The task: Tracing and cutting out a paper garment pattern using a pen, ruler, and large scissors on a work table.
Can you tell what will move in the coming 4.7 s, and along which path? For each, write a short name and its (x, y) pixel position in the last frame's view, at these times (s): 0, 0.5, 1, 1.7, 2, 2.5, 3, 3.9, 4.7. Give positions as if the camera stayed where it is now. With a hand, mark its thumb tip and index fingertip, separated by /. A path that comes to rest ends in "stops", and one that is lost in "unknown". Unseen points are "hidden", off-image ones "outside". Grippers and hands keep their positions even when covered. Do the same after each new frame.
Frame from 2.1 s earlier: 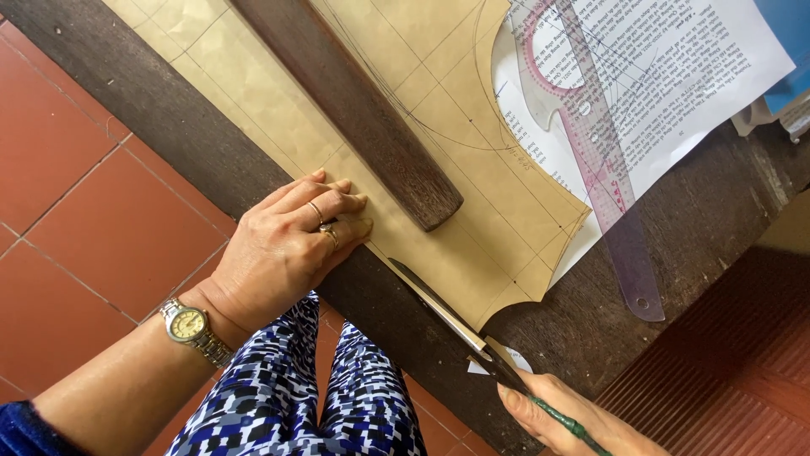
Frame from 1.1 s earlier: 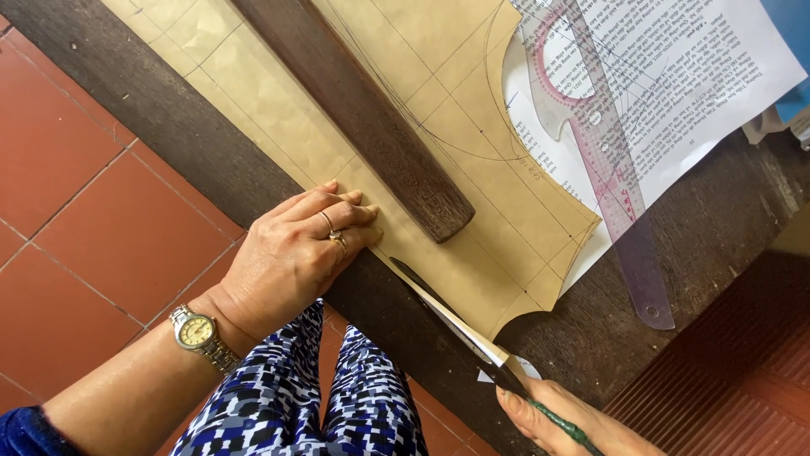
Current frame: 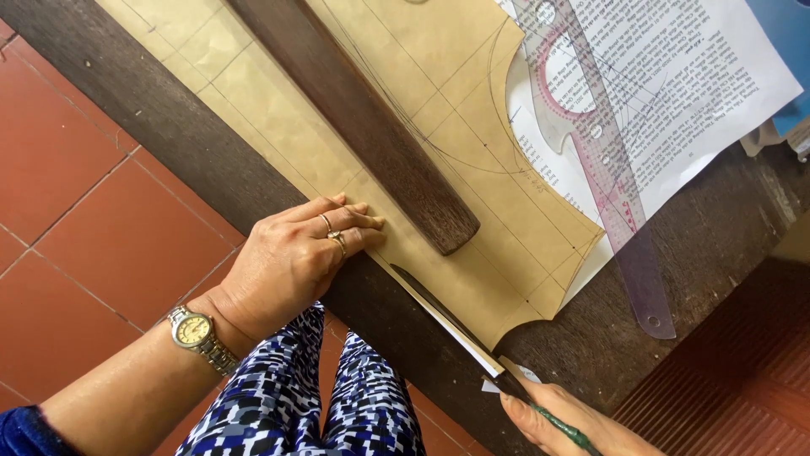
large green-handled scissors: (504, 377) (496, 375) (496, 372) (485, 368) (482, 364) (482, 365) (481, 364) (473, 345) (478, 347)
left hand: (365, 246)/(388, 237) (364, 241)/(384, 237) (343, 230)/(383, 236) (355, 215)/(350, 194) (349, 202)/(351, 193) (348, 201)/(349, 192) (350, 199)/(347, 193) (341, 188)/(349, 191) (323, 175)/(337, 177)
right hand: (506, 405)/(485, 395) (499, 399)/(484, 385) (492, 388)/(471, 379) (490, 394)/(475, 366) (484, 388)/(477, 403) (482, 384)/(495, 409) (479, 390)/(495, 408) (466, 363)/(442, 373) (469, 367)/(502, 396)

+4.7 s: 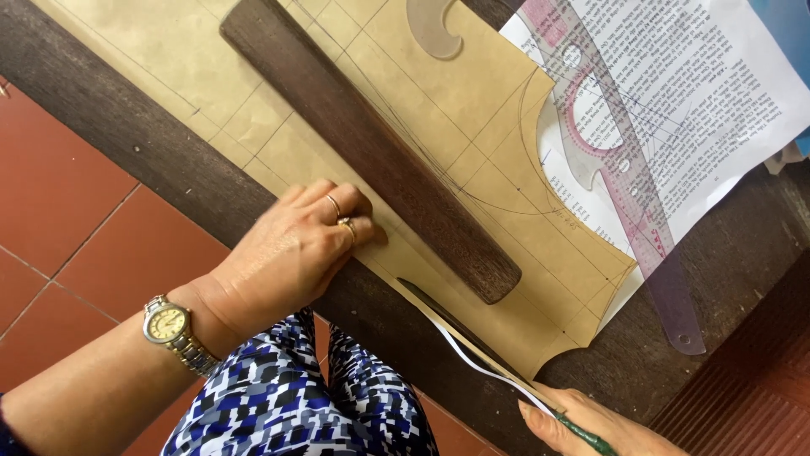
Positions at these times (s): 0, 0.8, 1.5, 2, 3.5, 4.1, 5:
large green-handled scissors: (520, 383) (510, 373) (502, 365) (498, 364) (487, 357) (480, 349) (481, 349)
left hand: (370, 240)/(381, 237) (363, 237)/(369, 228) (353, 223)/(369, 230) (351, 224)/(369, 231) (326, 213)/(343, 200) (323, 196)/(345, 200) (294, 190)/(344, 200)
right hand: (515, 405)/(548, 430) (507, 394)/(484, 397) (502, 387)/(485, 369) (495, 390)/(507, 410) (479, 378)/(445, 338) (475, 367)/(438, 349) (480, 372)/(475, 389)

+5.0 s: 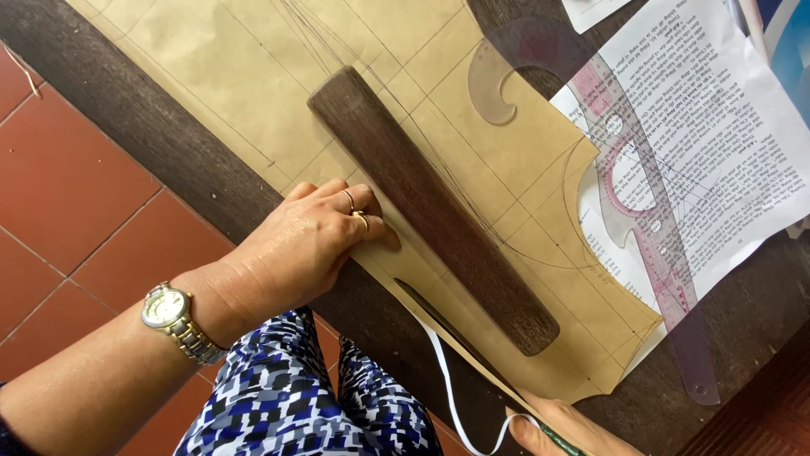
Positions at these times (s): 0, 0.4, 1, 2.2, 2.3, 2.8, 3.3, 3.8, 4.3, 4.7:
large green-handled scissors: (511, 394) (506, 392) (502, 388) (495, 381) (496, 381) (494, 381) (493, 382) (519, 408) (501, 441) outside
thin white paper strip: (454, 412) (454, 412) (454, 412) (454, 412) (409, 321) (406, 316) (405, 317) (395, 316) (386, 313) (416, 334)
left hand: (350, 238)/(395, 249) (352, 241)/(394, 250) (346, 240)/(393, 249) (349, 231)/(368, 216) (344, 243)/(369, 213) (349, 230)/(371, 214) (343, 233)/(371, 215) (333, 267)/(369, 210) (331, 256)/(372, 220) (328, 246)/(371, 224)
right hand: (514, 419)/(503, 430) (507, 417)/(503, 426) (501, 411)/(501, 423) (491, 399)/(461, 372) (491, 400)/(462, 377) (489, 403)/(479, 408) (491, 405)/(495, 416) (519, 405)/(512, 438) (527, 434)/outside outside

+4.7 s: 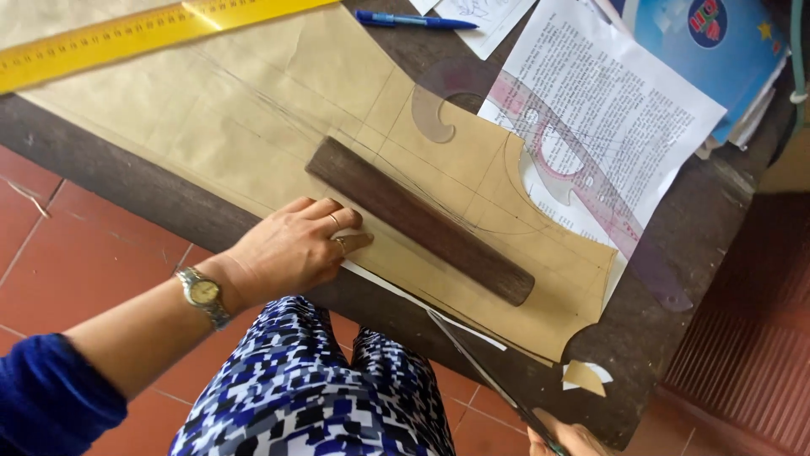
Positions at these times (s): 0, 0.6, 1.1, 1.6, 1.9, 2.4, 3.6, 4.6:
large green-handled scissors: (513, 403) (487, 377) (519, 375) (527, 363) (529, 366) (523, 363) (527, 375) (512, 343)
thin white paper strip: (424, 307) (435, 314) (438, 350) (384, 350) (360, 343) (420, 286) (498, 12) hidden
left hand: (344, 263)/(371, 238) (328, 298)/(375, 274) (361, 322)/(380, 316) (372, 335)/(382, 336) (339, 336)/(351, 328) (370, 304)/(369, 312) (379, 215)/(370, 218) (397, 281)/(403, 293)
right hand: (533, 404)/(529, 441) (488, 404)/(484, 377) (512, 392)/(531, 406) (528, 389)/(548, 395) (524, 392)/(546, 402) (522, 388)/(547, 395) (537, 400)/(532, 367) (515, 365)/(531, 373)

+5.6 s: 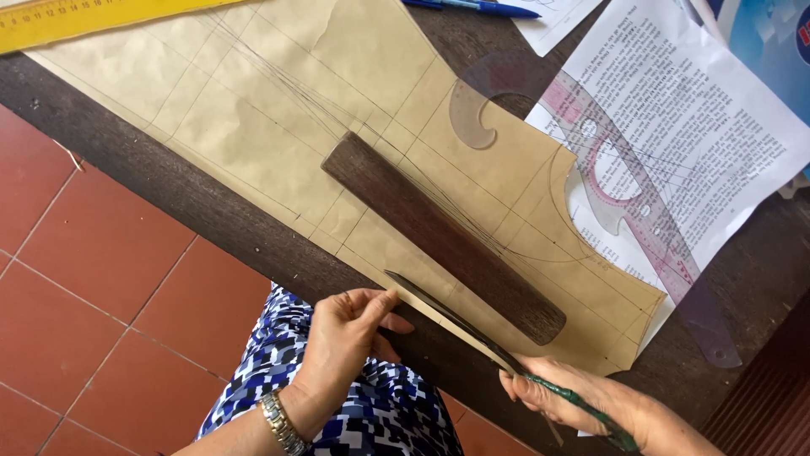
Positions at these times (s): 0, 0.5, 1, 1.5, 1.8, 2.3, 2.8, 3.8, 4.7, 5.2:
large green-handled scissors: (509, 362) (499, 358) (494, 353) (492, 355) (495, 354) (485, 346) (484, 347) (489, 352) (476, 337) (479, 338)
dark wooden bar weight: (443, 238) (443, 238) (443, 238) (443, 238) (443, 238) (443, 238) (443, 238) (467, 237) (454, 214) (454, 214)
left hand: (397, 293)/(407, 304) (386, 283)/(393, 303) (385, 284)/(394, 305) (385, 285)/(392, 307) (385, 285)/(392, 305) (389, 284)/(393, 308) (388, 285)/(394, 310) (395, 181)/(440, 153) (339, 251)/(344, 280) (336, 252)/(344, 281)
right hand: (507, 381)/(510, 397) (494, 376)/(488, 380) (491, 370)/(465, 339) (517, 412)/(485, 354) (491, 372)/(510, 387) (489, 369)/(472, 354) (483, 369)/(474, 353) (487, 377)/(482, 348) (478, 361)/(469, 336) (480, 359)/(469, 338)

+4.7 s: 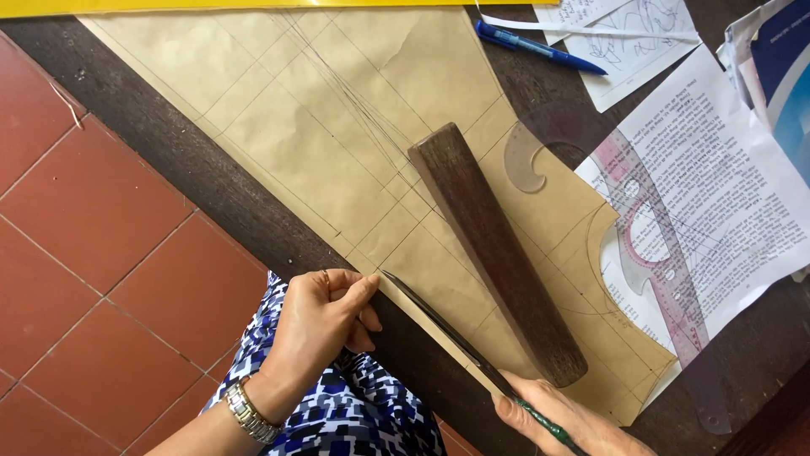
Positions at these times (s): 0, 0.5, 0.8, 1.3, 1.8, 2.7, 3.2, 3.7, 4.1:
large green-handled scissors: (494, 376) (495, 377) (493, 373) (489, 368) (485, 364) (483, 362) (480, 358) (473, 351) (471, 350)
left hand: (377, 275)/(378, 305) (373, 275)/(377, 306) (375, 273)/(379, 305) (373, 274)/(379, 305) (375, 273)/(381, 304) (375, 275)/(381, 306) (375, 274)/(381, 306) (375, 275)/(379, 307) (358, 260)/(365, 283)
right hand: (497, 403)/(484, 373) (499, 402)/(483, 374) (490, 393)/(474, 365) (495, 395)/(481, 372) (484, 387)/(474, 388) (488, 389)/(479, 353) (477, 378)/(466, 348) (472, 370)/(466, 338) (474, 371)/(469, 338)

